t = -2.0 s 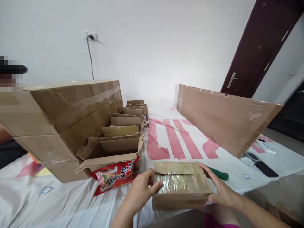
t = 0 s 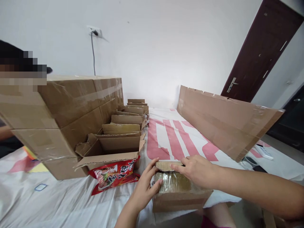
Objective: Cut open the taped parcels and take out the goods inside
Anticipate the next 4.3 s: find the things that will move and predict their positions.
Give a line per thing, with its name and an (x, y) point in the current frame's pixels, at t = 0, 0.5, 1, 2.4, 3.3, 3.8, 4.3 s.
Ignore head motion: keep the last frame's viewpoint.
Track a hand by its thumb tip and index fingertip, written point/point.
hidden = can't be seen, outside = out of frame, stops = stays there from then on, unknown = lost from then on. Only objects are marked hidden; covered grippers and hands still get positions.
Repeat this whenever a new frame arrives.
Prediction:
small taped cardboard box: (181, 186) (181, 186) (182, 186) (182, 186) (183, 185) (184, 184) (187, 184)
green utility knife: (183, 167) hidden hidden (209, 166) (203, 171) (213, 171) (222, 172)
left hand: (161, 179)/(163, 170) (161, 177)/(163, 170) (160, 177)/(162, 173) (161, 178)/(163, 169) (162, 178)/(164, 167) (164, 177)/(166, 168) (168, 176)/(170, 169)
right hand: (187, 171)/(172, 166) (206, 169)/(196, 169) (208, 172)/(193, 171) (213, 168)/(201, 165) (210, 174)/(198, 170) stops

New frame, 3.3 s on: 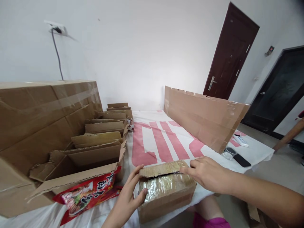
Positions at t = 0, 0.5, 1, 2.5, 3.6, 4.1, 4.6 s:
small taped cardboard box: (166, 189) (168, 188) (171, 187) (173, 183) (178, 185) (178, 185) (164, 190)
green utility knife: (182, 172) (192, 170) (200, 169) (206, 182) (210, 175) stops
left hand: (145, 186)/(147, 175) (147, 185)/(149, 174) (151, 184)/(153, 175) (142, 200)/(142, 190) unknown
right hand: (192, 173)/(181, 171) (192, 174)/(182, 174) (193, 173)/(183, 171) (193, 171)/(188, 164) (198, 188)/(198, 191) unknown

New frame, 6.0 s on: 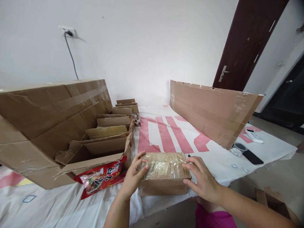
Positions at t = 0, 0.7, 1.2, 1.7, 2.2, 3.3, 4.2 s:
small taped cardboard box: (164, 174) (164, 174) (165, 174) (168, 175) (169, 176) (170, 179) (170, 182)
left hand: (148, 164)/(148, 165) (149, 165)/(149, 167) (149, 165)/(149, 168) (151, 167)/(151, 169) (152, 170)/(153, 171) (150, 180)/(150, 184) (166, 184)/(164, 166)
right hand: (186, 179)/(183, 168) (173, 167)/(173, 170) (187, 169)/(184, 175) (198, 170)/(198, 172) (197, 157)/(196, 158) (192, 173)/(188, 173) (174, 167)/(174, 167)

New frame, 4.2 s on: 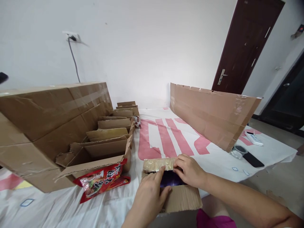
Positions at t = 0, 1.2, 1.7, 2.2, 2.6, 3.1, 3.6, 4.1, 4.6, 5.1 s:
left hand: (167, 186)/(165, 168) (168, 183)/(168, 179) (153, 176)/(155, 162) (153, 177)/(155, 165) (153, 177)/(156, 169) (154, 178)/(156, 170) (154, 177)/(155, 170) (154, 178)/(155, 169) (154, 179)/(157, 170) (153, 178)/(157, 172)
right hand: (175, 170)/(175, 170) (177, 168)/(176, 170) (172, 173)/(171, 172) (171, 169)/(172, 172) (171, 168)/(171, 168) (166, 166)/(167, 164) (170, 169)/(169, 168) (166, 164)/(165, 165) (160, 159)/(159, 157) (159, 155)/(161, 159)

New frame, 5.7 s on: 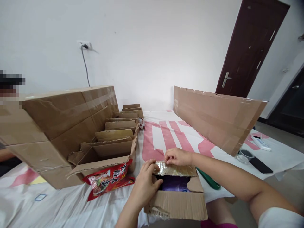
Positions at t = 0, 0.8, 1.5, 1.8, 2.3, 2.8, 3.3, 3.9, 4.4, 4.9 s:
right hand: (168, 164)/(166, 164) (168, 179)/(166, 169) (169, 169)/(168, 168) (165, 166)/(166, 165) (171, 173)/(171, 169) (168, 167)/(166, 170) (165, 165)/(165, 156) (169, 175)/(164, 170) (179, 172)/(177, 172) (189, 158)/(185, 158)

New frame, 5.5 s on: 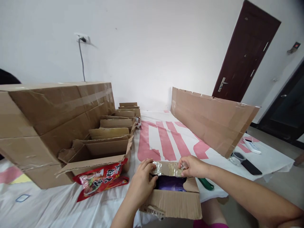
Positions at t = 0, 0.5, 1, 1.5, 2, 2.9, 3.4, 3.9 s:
small taped cardboard box: (171, 189) (170, 189) (171, 188) (167, 183) stops
right hand: (182, 176)/(179, 169) (195, 167)/(194, 167) (199, 161)/(192, 157) (200, 196)/(195, 193) (205, 194)/(200, 193) unknown

